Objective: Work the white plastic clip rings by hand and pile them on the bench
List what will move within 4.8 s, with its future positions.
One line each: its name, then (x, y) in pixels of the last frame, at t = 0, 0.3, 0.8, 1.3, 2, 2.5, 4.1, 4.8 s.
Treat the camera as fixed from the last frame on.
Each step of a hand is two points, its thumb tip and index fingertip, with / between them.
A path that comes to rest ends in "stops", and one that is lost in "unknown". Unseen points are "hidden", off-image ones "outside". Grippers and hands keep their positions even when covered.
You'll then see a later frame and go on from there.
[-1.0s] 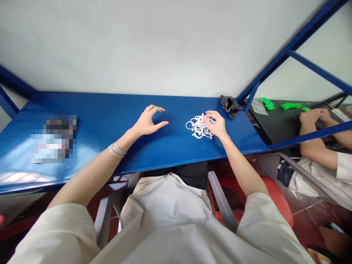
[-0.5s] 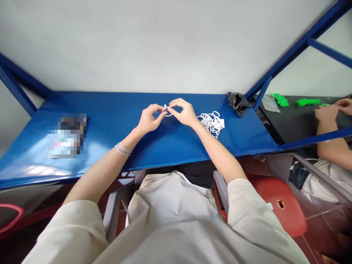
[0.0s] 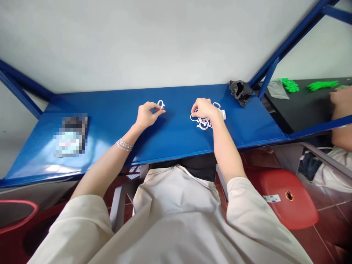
white plastic clip ring: (161, 105) (161, 107) (166, 112) (166, 115) (164, 111) (165, 106) (158, 111) (149, 109)
white plastic clip ring: (194, 117) (194, 117) (194, 117) (194, 117) (194, 117) (194, 117) (193, 116) (181, 112)
left hand: (164, 110)/(161, 110) (164, 107)/(160, 110) (168, 109)/(164, 115) (166, 107)/(155, 119) (164, 106)/(160, 118) (163, 104)/(161, 103) (159, 106)/(156, 116) (156, 106)/(153, 109)
right hand: (193, 115)/(192, 116) (194, 112)/(190, 113) (164, 111)/(167, 113) (161, 98)/(172, 116) (160, 105)/(166, 112) (162, 103)/(167, 108) (195, 114)/(191, 115) (182, 107)/(180, 109)

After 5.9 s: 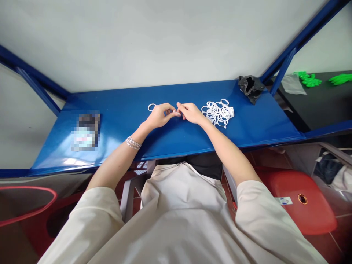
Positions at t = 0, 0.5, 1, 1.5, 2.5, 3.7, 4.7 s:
left hand: (179, 113)/(175, 114) (180, 113)/(176, 117) (180, 113)/(176, 119) (181, 114)/(171, 120) (179, 111)/(171, 119) (182, 116)/(164, 122) (181, 117)/(163, 122)
right hand: (172, 100)/(179, 116) (166, 101)/(177, 116) (168, 101)/(177, 118) (167, 102)/(180, 118) (168, 107)/(180, 117) stops

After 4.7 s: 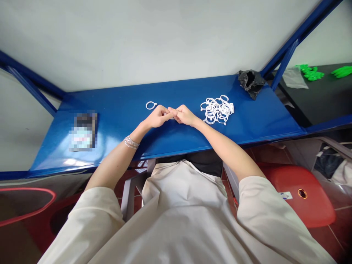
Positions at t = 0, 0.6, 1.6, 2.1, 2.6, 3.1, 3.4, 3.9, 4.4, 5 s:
white plastic clip ring: (171, 112) (170, 112) (173, 114) (170, 105) (169, 103) (176, 108) (173, 110) (170, 105) (161, 100) (156, 100)
left hand: (180, 115)/(161, 121) (180, 116)/(161, 120) (176, 108)/(165, 119) (175, 105)/(173, 106) (171, 100)/(170, 106) (175, 105)/(175, 103) (176, 107)/(170, 106) (173, 102)/(173, 104) (163, 90)/(165, 100) (159, 90)/(152, 106)
right hand: (164, 105)/(180, 118) (165, 105)/(180, 119) (164, 101)/(179, 116) (168, 95)/(176, 113) (164, 103)/(172, 108) (167, 104)/(172, 106) (164, 105)/(171, 106) (168, 101)/(171, 101) (171, 101)/(172, 101) (168, 102)/(171, 104)

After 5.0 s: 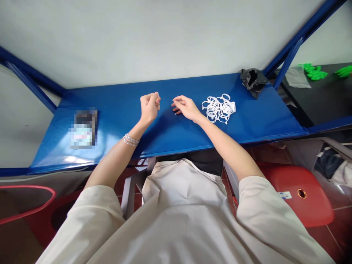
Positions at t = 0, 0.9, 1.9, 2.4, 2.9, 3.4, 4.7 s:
white plastic clip ring: (157, 98) (153, 101) (151, 102) stops
white plastic clip ring: hidden (202, 106) (185, 104) (176, 107) (176, 107) (174, 107) (172, 106)
left hand: (160, 88)/(153, 104) (157, 101)/(156, 98) (167, 104)/(166, 100) (179, 114)/(180, 111) (178, 112)/(178, 112) (178, 108)/(172, 108) (172, 99)/(168, 112)
right hand: (169, 100)/(172, 102) (200, 104)/(197, 101) (183, 102)/(180, 98) (177, 105)/(177, 102) (175, 106)/(177, 104) (173, 109)/(175, 109) (170, 103)/(173, 103)

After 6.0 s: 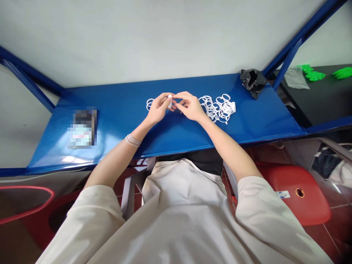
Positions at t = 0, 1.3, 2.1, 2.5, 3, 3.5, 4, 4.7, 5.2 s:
white plastic clip ring: (170, 101) (158, 98) (155, 101) (152, 102) stops
white plastic clip ring: (202, 101) hidden (192, 100) (178, 107) (173, 112) (172, 111) (175, 109) (175, 108) (175, 105)
left hand: (174, 95)/(173, 98) (162, 94)/(160, 103) (162, 100)/(161, 95) (178, 109)/(179, 109) (173, 110)/(175, 110) (174, 112)/(170, 112) (177, 105)/(171, 111) (177, 102)/(170, 113) (177, 100)/(172, 109)
right hand: (172, 103)/(171, 99) (178, 102)/(178, 101) (191, 95)/(192, 96) (177, 103)/(178, 105) (169, 111)/(177, 109) (172, 108)/(174, 108) (169, 102)/(176, 107) (167, 97)/(181, 108) (170, 97)/(177, 105)

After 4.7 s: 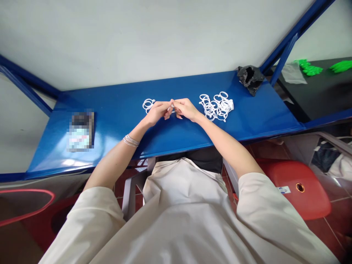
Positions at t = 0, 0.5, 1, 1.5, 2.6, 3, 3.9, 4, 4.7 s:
white plastic clip ring: (173, 108) (172, 104) (172, 103) (164, 99) (158, 100) (158, 104) (158, 106) (158, 106) (155, 102)
left hand: (175, 102)/(167, 112) (174, 100)/(170, 109) (172, 99)/(174, 98) (169, 92)/(169, 98) (162, 93)/(160, 101) (165, 100)/(163, 105) (167, 103)/(164, 107) (167, 103)/(164, 107) (160, 103)/(159, 103)
right hand: (164, 96)/(178, 108) (167, 96)/(175, 104) (166, 101)/(172, 106) (167, 99)/(172, 105) (166, 105)/(171, 109) (169, 108)/(172, 112) (169, 109)/(172, 113) (169, 109)/(172, 113) (201, 89)/(199, 88)

